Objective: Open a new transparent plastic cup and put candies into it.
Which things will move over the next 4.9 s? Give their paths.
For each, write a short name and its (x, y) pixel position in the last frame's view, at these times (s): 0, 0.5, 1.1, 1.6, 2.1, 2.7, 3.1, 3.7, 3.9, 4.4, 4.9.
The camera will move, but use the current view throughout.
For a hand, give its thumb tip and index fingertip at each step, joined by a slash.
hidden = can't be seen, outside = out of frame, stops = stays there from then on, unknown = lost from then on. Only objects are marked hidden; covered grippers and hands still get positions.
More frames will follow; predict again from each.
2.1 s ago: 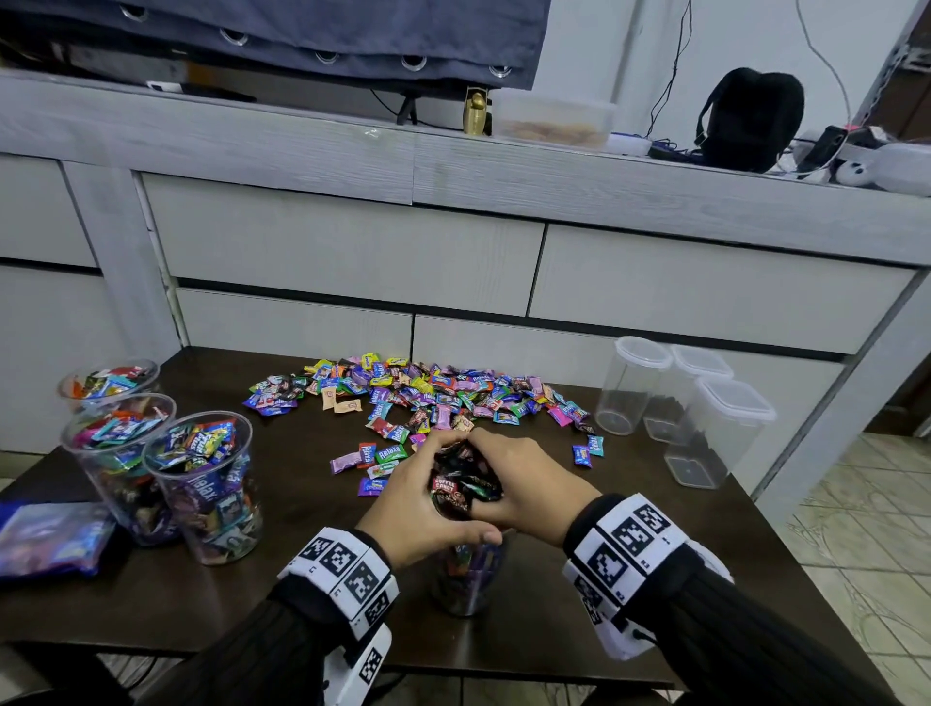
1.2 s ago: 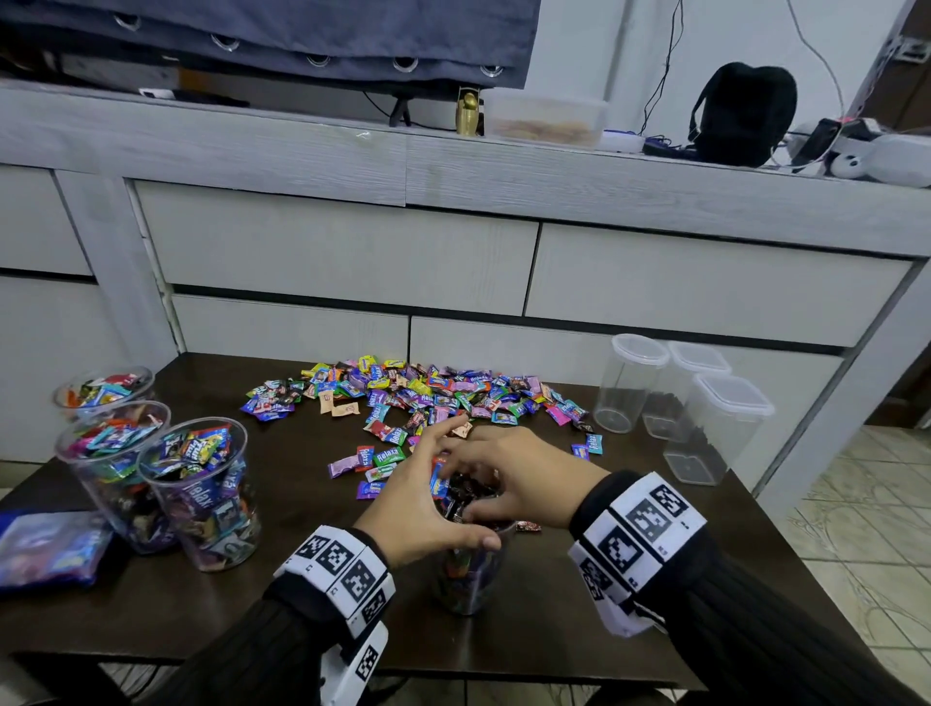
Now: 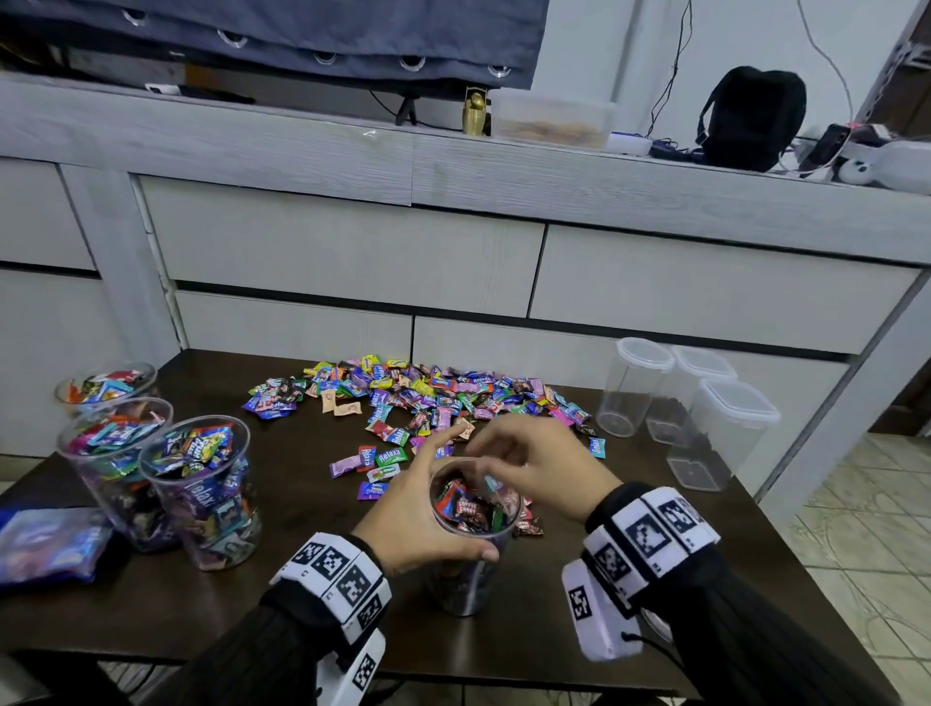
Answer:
round clear plastic cup: (471, 536) (453, 529) (455, 525) (454, 527) (455, 533) (452, 533) (456, 530) (457, 529) (453, 532) (427, 526) (324, 512)
small handful of wrapped candies: (527, 520) (527, 520) (517, 476) (511, 446) (440, 456) (452, 471) (455, 473) (450, 487) (444, 496) (427, 491) (332, 461)
left hand: (498, 555)/(469, 423) (481, 546)/(457, 424) (481, 546)/(455, 430) (482, 544)/(458, 435) (485, 539)/(460, 435) (480, 544)/(460, 434) (480, 542)/(455, 437) (483, 543)/(458, 438) (480, 544)/(459, 437) (446, 538)/(434, 451) (356, 489)/(347, 416)
right hand: (478, 466)/(470, 454) (486, 518)/(533, 453) (472, 515)/(469, 486) (505, 456)/(515, 460) (440, 471)/(439, 452) (445, 516)/(436, 463) (455, 471)/(448, 457) (468, 486)/(447, 462) (456, 502)/(442, 494) (467, 461)/(458, 458) (521, 561)/(523, 542)

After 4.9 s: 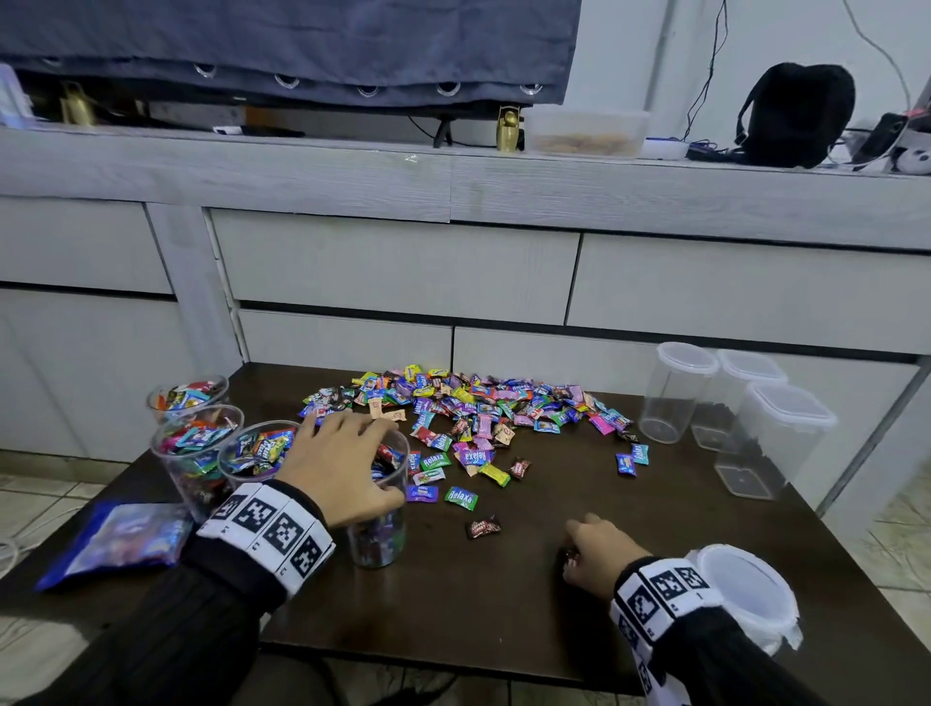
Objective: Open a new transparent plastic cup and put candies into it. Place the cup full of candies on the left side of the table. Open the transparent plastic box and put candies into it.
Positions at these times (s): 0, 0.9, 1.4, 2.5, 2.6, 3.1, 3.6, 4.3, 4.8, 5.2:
round clear plastic cup: (377, 509) (350, 486) stops
rectangular clear plastic box: (768, 447) (768, 447) (761, 444) (527, 506) (511, 520) (500, 538) (514, 546) (507, 522) (511, 517) (519, 552)
rectangular clip-on lid: (791, 403) (791, 403) (775, 397) (534, 445) (516, 459) (505, 486) (519, 495) (502, 463) (502, 453) (525, 511)
small handful of wrapped candies: (384, 461) (346, 454) stops
left hand: (405, 488)/(395, 421) (509, 521)/(514, 489) (528, 567)/(526, 525) (525, 541)/(491, 431) (521, 551)/(491, 435) (524, 556)/(504, 475) (540, 560)/(516, 482) (537, 520)/(514, 469) (546, 507)/(499, 454) (532, 572)/(527, 510)
right hand: (564, 563)/(566, 545) (657, 447)/(661, 433) (746, 417)/(816, 397) (531, 490)/(537, 425) (515, 506)/(520, 438) (499, 438)/(515, 453) (508, 438)/(513, 459) (512, 503)/(524, 482) (535, 467)/(538, 475) (480, 455)/(492, 467)

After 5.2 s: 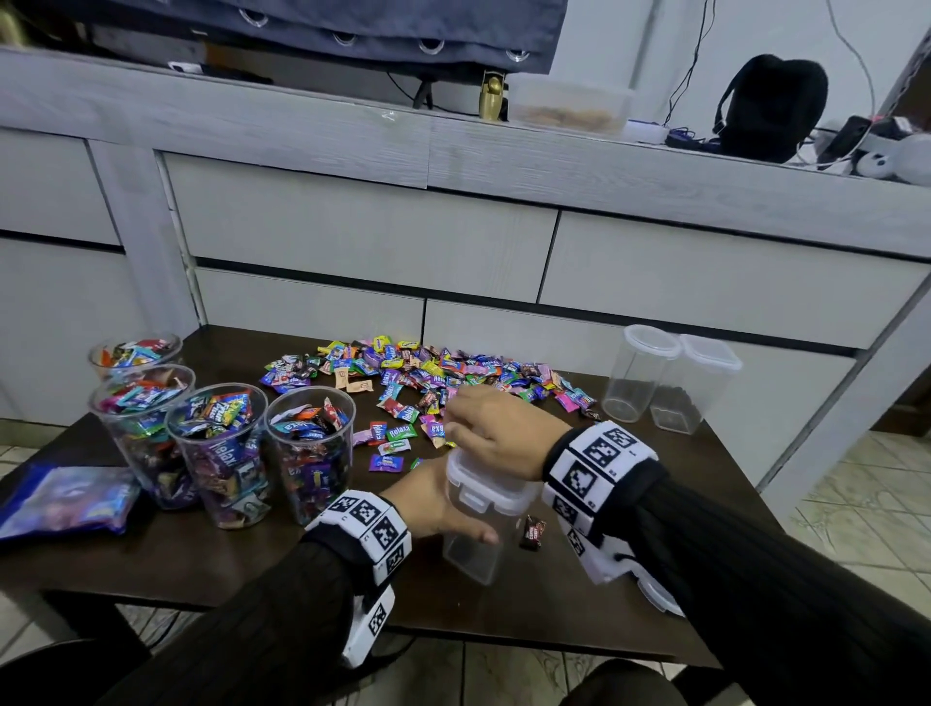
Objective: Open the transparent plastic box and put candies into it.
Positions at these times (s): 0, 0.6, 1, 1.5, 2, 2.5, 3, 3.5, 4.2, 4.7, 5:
rectangular clear plastic box: (482, 521) (487, 518) (487, 498) (485, 499) (479, 504) (486, 496) (486, 508) stops
rectangular clip-on lid: (490, 479) (492, 474) (496, 448) (491, 448) (476, 445) (625, 403) (755, 544) stops
pile of colorful wrapped candies: (428, 373) (428, 373) (428, 373) (428, 373) (428, 373) (428, 373) (428, 373) (428, 373) (428, 373) (449, 372) (450, 374)
left hand: (493, 539)/(491, 480) (502, 535)/(498, 468) (519, 512)/(497, 447) (519, 514)/(498, 449) (503, 517)/(501, 467) (509, 529)/(481, 460) (500, 541)/(484, 463) (430, 444)/(404, 418) (475, 447)/(441, 415) (405, 365)/(348, 356) (434, 362)/(391, 354)
right hand: (448, 424)/(459, 436) (441, 406)/(464, 421) (519, 400)/(525, 432) (494, 397)/(519, 394) (440, 463)/(484, 425) (599, 415)/(630, 385) (710, 523)/(753, 517) (658, 473)/(683, 429) (513, 453)/(533, 435) (528, 398)/(569, 380) (490, 391)/(513, 366)

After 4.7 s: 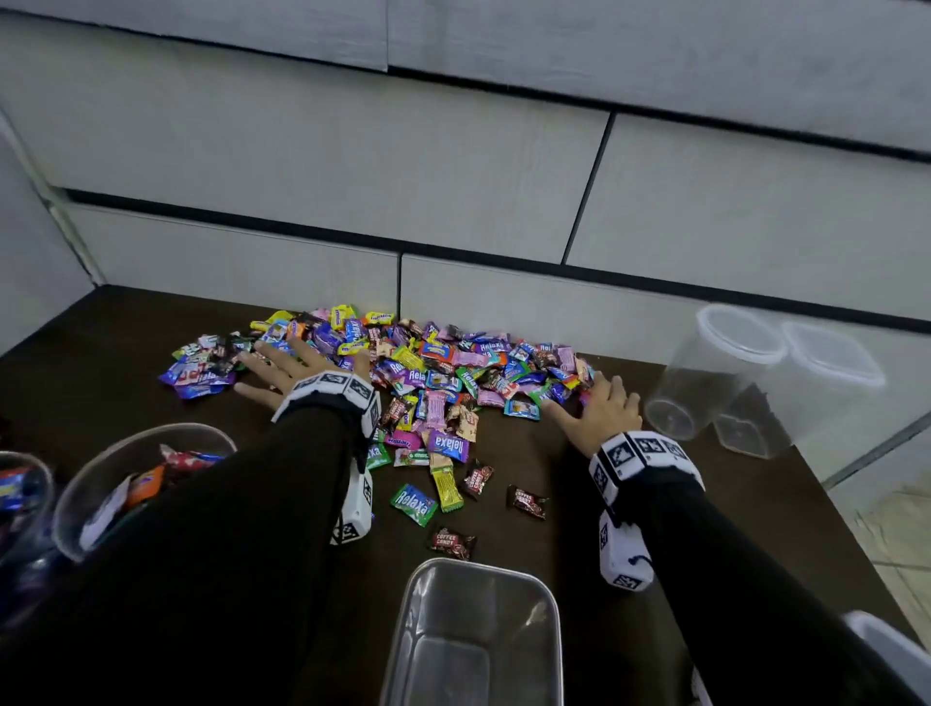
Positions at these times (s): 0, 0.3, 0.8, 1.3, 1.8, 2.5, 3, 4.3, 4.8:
pile of colorful wrapped candies: (429, 371) (432, 373) (435, 376) (421, 374) (421, 382) (401, 454) stops
handful of mixed wrapped candies: hidden hidden hidden hidden hidden (430, 417) (420, 357) (527, 673) outside
handful of mixed wrapped candies: hidden hidden hidden hidden hidden (529, 419) (572, 398) (596, 418) (601, 419)
left hand: (370, 353)/(288, 340) (412, 347)/(354, 331) (475, 414)/(435, 367) (475, 463)/(467, 398) (478, 475)/(455, 414) (443, 417)/(433, 410) (457, 346)/(456, 358) (577, 695)/(570, 596) outside/(578, 599)
right hand: (543, 401)/(601, 373) (489, 392)/(524, 350) (462, 453)/(485, 388) (470, 452)/(487, 401) (479, 447)/(487, 401) (515, 435)/(520, 421) (559, 414)/(557, 407) (582, 445)/(583, 432) (588, 443)/(588, 435)

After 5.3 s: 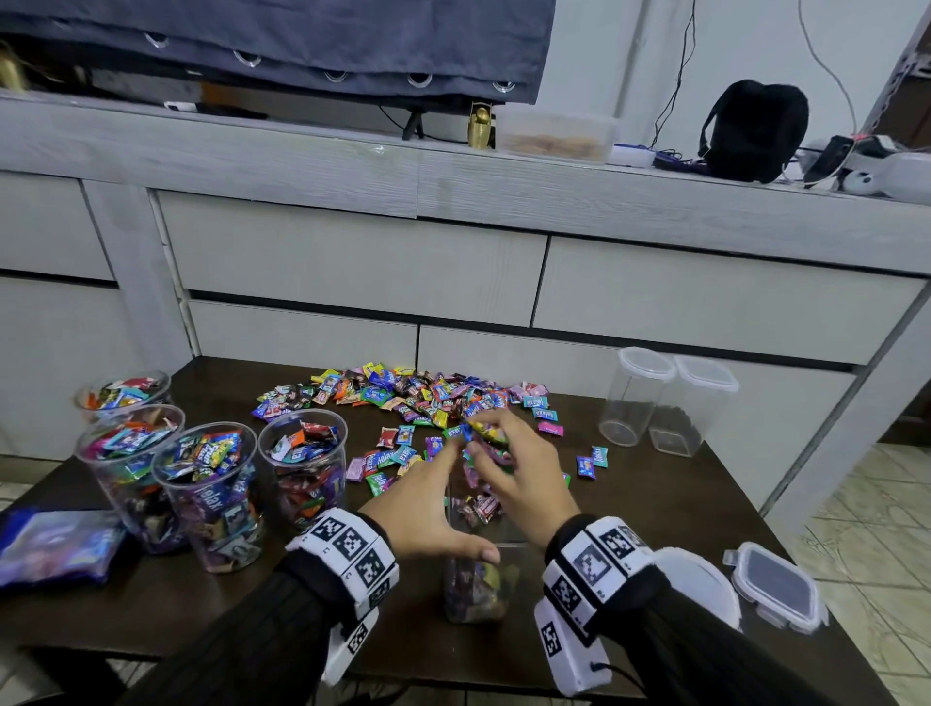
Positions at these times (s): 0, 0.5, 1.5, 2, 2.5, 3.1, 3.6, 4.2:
pile of colorful wrapped candies: (432, 408) (432, 408) (432, 408) (451, 417) (452, 404) (446, 400) (438, 401) (438, 401)
handful of mixed wrapped candies: (484, 441) (483, 496) (475, 576) stops
handful of blue and green candies: hidden hidden hidden hidden hidden (492, 434) (500, 432) (521, 435)
left hand: (500, 559)/(479, 437) (486, 560)/(483, 460) (449, 456)/(449, 450) (431, 507)/(394, 449) (472, 493)/(453, 419) (451, 459)/(457, 435) (452, 448)/(448, 432) (445, 444)/(437, 425)
right hand: (471, 444)/(467, 424) (478, 511)/(460, 487) (520, 431)/(520, 421) (515, 492)/(586, 449) (471, 483)/(509, 422) (474, 467)/(482, 440) (491, 442)/(496, 429) (511, 440)/(516, 418)

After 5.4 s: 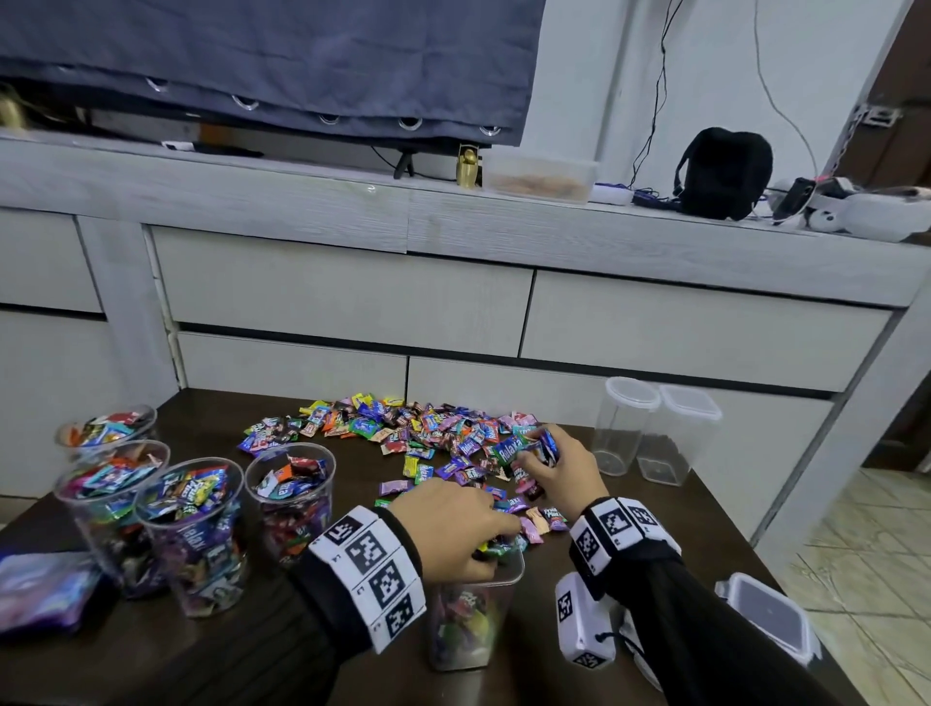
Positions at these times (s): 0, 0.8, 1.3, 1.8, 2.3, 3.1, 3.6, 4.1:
rectangular clear plastic box: (471, 606) (471, 606) (471, 606) (467, 584) stops
handful of colorful wrapped candies: (500, 546) (486, 555) (458, 605) (455, 606) (457, 626) hidden hidden hidden
handful of blue and green candies: (529, 450) (534, 452) (522, 454) (498, 450) (473, 512) (461, 566) (468, 581) (468, 581)
left hand: (502, 556)/(510, 523) (510, 558)/(507, 536) (503, 559)/(510, 544) (495, 570)/(466, 433) (491, 612)/(477, 486) (487, 597)/(468, 497) (420, 497)/(407, 473) (428, 554)/(408, 495)
right hand: (517, 452)/(524, 442) (518, 454)/(526, 444) (507, 458)/(514, 448) (489, 459)/(494, 443) (458, 521)/(456, 495) (445, 552)/(441, 528) (520, 508)/(553, 469) (498, 546)/(539, 491)

